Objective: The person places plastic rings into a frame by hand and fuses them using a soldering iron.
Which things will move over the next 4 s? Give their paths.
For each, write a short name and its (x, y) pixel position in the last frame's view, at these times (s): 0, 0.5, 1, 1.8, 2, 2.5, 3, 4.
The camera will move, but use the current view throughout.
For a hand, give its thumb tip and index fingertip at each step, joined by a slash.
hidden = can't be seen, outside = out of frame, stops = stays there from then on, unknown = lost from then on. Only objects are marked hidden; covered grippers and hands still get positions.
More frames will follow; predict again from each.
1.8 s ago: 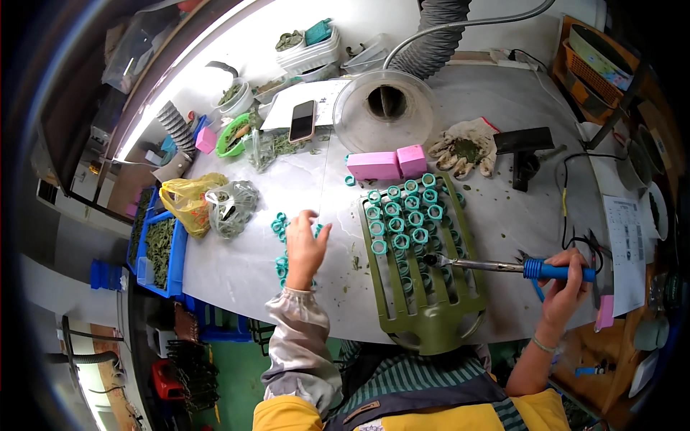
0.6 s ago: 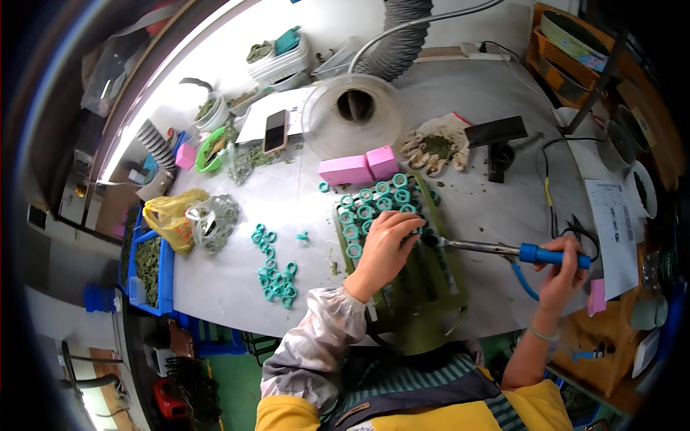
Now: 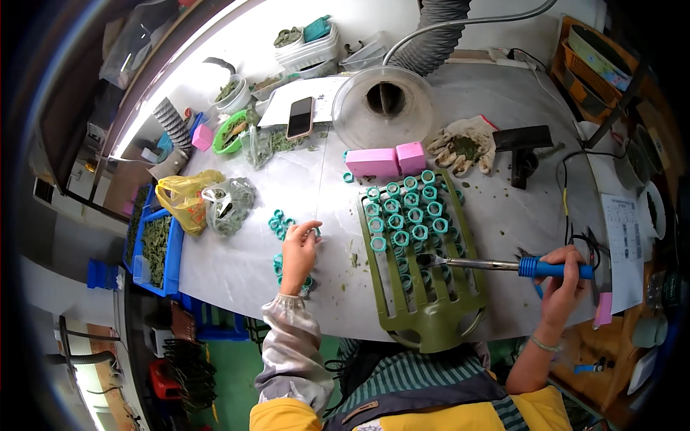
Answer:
blue-handled soldering iron: (511, 266) (488, 269) (479, 269) (497, 274) (506, 271) (506, 269) (496, 268) (522, 270)
teal plastic ring: (315, 231) (372, 267) (384, 264) stops
teal plastic ring: hidden hidden hidden (330, 252) (361, 268) (391, 263) (404, 258) (406, 255)
left hand: (315, 232)/(319, 226) (377, 276)/(384, 259) (383, 272)/(390, 254) (332, 257)/(332, 247) (360, 273)/(364, 261) (393, 273)/(401, 256) (404, 267)/(411, 250) (391, 265)/(397, 247)
right hand: (571, 256)/(556, 265) (545, 255)/(529, 265) (532, 256)/(517, 264) (559, 257)/(544, 270) (569, 258)/(552, 269) (565, 256)/(547, 267) (550, 255)/(534, 265) (584, 258)/(566, 270)

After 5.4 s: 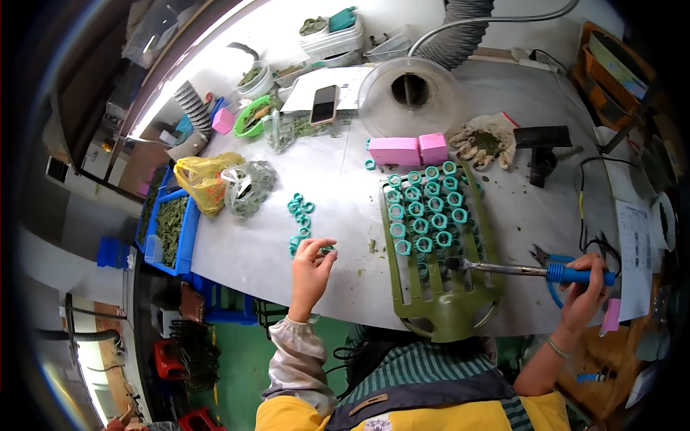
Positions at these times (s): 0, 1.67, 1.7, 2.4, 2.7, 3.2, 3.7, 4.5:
blue-handled soldering iron: (536, 272) (533, 275) (529, 275) (496, 273) (511, 282) (511, 283) (525, 276) (528, 282)
teal plastic ring: (328, 250) (462, 233) stops
teal plastic ring: hidden (338, 251) (338, 252) (407, 268) stops
teal plastic ring: hidden hidden hidden hidden hidden (323, 267) (403, 263) (426, 263)
left hand: (334, 254)/(331, 242) (338, 259)/(333, 250) (339, 260)/(335, 252) (404, 277)/(412, 261) (359, 258)/(354, 247) (331, 272)/(325, 262) (402, 270)/(407, 251) (323, 242)/(322, 230)
right hand: (597, 261)/(581, 272) (593, 262)/(579, 274) (590, 262)/(576, 273) (551, 259)/(536, 268) (573, 264)/(560, 276) (574, 264)/(561, 279) (584, 264)/(569, 275) (589, 265)/(575, 278)

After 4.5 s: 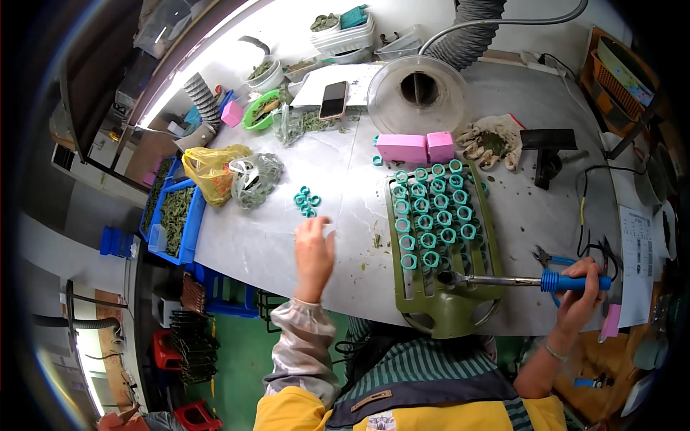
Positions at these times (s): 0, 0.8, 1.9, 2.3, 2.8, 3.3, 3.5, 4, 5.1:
blue-handled soldering iron: (530, 281) (545, 280) (541, 282) (556, 278) (556, 275) (569, 281) (569, 278) (570, 271) (560, 278)
teal plastic ring: hidden (395, 245) (443, 255) stops
teal plastic ring: hidden hidden hidden (422, 247) (474, 253) (462, 253) stops
left hand: (329, 235)/(329, 223) (395, 257)/(402, 234) (312, 243)/(302, 244) (422, 257)/(432, 239) (467, 261)/(479, 244) (381, 314)/(385, 307) (406, 319)/(412, 303) (397, 317)/(406, 303) (334, 258)/(334, 243)
right hand: (591, 267)/(577, 279) (604, 272)/(587, 282) (600, 271)/(587, 284) (614, 274)/(598, 282) (606, 272)/(592, 277) (629, 282)/(611, 287) (629, 281)/(612, 285) (636, 279)/(621, 281) (629, 280)/(611, 284)

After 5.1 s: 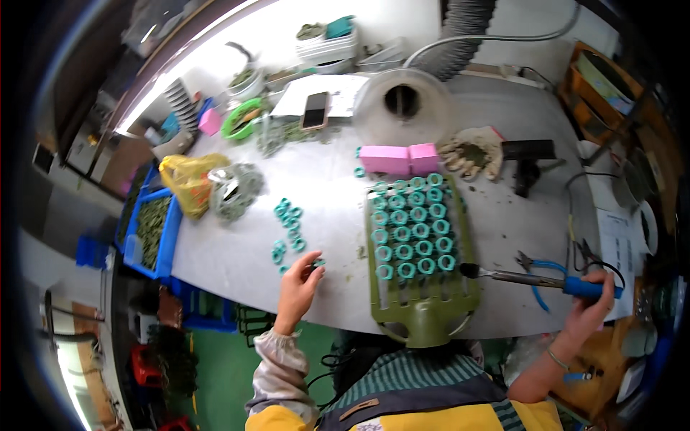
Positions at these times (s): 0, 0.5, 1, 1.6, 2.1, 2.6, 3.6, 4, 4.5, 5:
blue-handled soldering iron: (546, 281) (547, 255) (537, 235) (525, 224) (521, 221) (532, 240) (536, 244) (533, 235) (532, 239) (536, 249)
teal plastic ring: (318, 263) (396, 207) (421, 182) (454, 182) (453, 185) (457, 181) stops
teal plastic ring: hidden hidden hidden hidden hidden hidden (297, 211) (446, 197) (458, 198) (456, 196)
left hand: (321, 269)/(320, 254) (393, 213)/(399, 207) (418, 186)/(422, 179) (449, 186)/(456, 170) (450, 189)/(458, 176) (287, 190)/(275, 187) (301, 208)/(295, 205) (445, 207)/(452, 190) (453, 205)/(462, 191) (317, 214)/(324, 202)
right hand: (612, 279)/(595, 284) (604, 263)/(587, 266) (589, 244)/(573, 245) (573, 234)/(559, 235) (566, 229)/(551, 232) (590, 248)/(574, 250) (594, 249)/(578, 253) (583, 242)/(568, 243) (583, 244)/(568, 247) (593, 254)/(577, 255)

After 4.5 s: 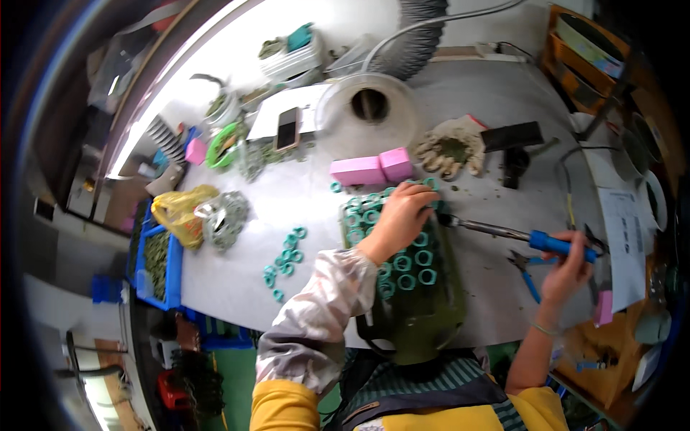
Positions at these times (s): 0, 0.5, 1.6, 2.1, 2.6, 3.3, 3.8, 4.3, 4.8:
blue-handled soldering iron: (520, 236) (525, 246) (530, 249) (528, 255) (537, 257) (538, 262) (536, 266) stops
teal plastic ring: (300, 232) (304, 228) (438, 221) stops
teal plastic ring: hidden hidden (294, 240) (289, 236) (387, 230) (444, 235) stops
teal plastic ring: hidden hidden hidden hidden (293, 245) (293, 245) (290, 237) (441, 258) (449, 260)
left hand: (430, 210)/(437, 194) (300, 235)/(305, 222) (434, 230)/(444, 212) (290, 236)/(291, 230) (386, 241)/(390, 223) (440, 239)/(446, 222) (294, 237)/(292, 230) (434, 264)/(445, 246) (443, 265)/(454, 249)
right hand: (578, 236)/(561, 240) (590, 246)/(573, 248) (587, 246)/(570, 250) (594, 252)/(576, 257) (597, 255)/(580, 260) (599, 259)/(583, 266) (601, 259)/(584, 267) stops

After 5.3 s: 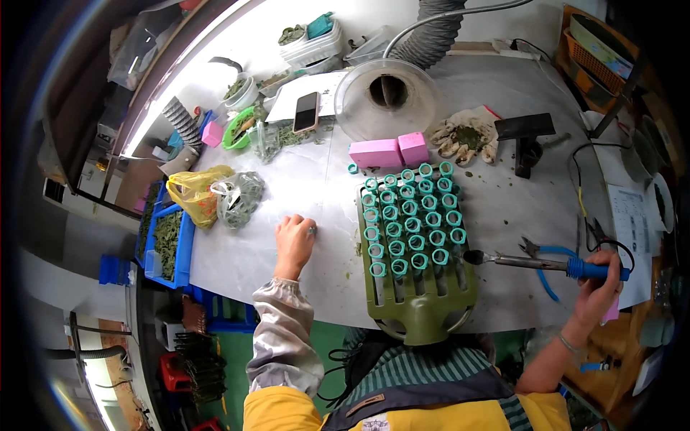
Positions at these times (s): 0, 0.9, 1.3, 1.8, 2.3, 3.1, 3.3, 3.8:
blue-handled soldering iron: (552, 265) (560, 269) (547, 267) (562, 267) (571, 237) (581, 232) (585, 233) (591, 230)
olive green slotted frame: (417, 253) (417, 253) (417, 253) (417, 253) (419, 252) (416, 245) (429, 242) (445, 227)
teal plastic ring: (312, 231) (415, 256) (462, 257) (460, 254) (460, 254) hidden hidden hidden
left hand: (308, 235)/(313, 225) (415, 265)/(425, 248) (455, 265)/(467, 246) (446, 267)/(457, 239) (394, 324)/(393, 294) (481, 335)/(471, 297) (494, 306)/(478, 280) (516, 272)/(497, 265)
right hand: (614, 258)/(599, 267) (619, 265)/(604, 272) (604, 259)/(588, 266) (620, 262)/(604, 268) (627, 252)/(616, 250) (634, 258)/(621, 255) (633, 258)/(620, 256) (639, 263)/(626, 257)

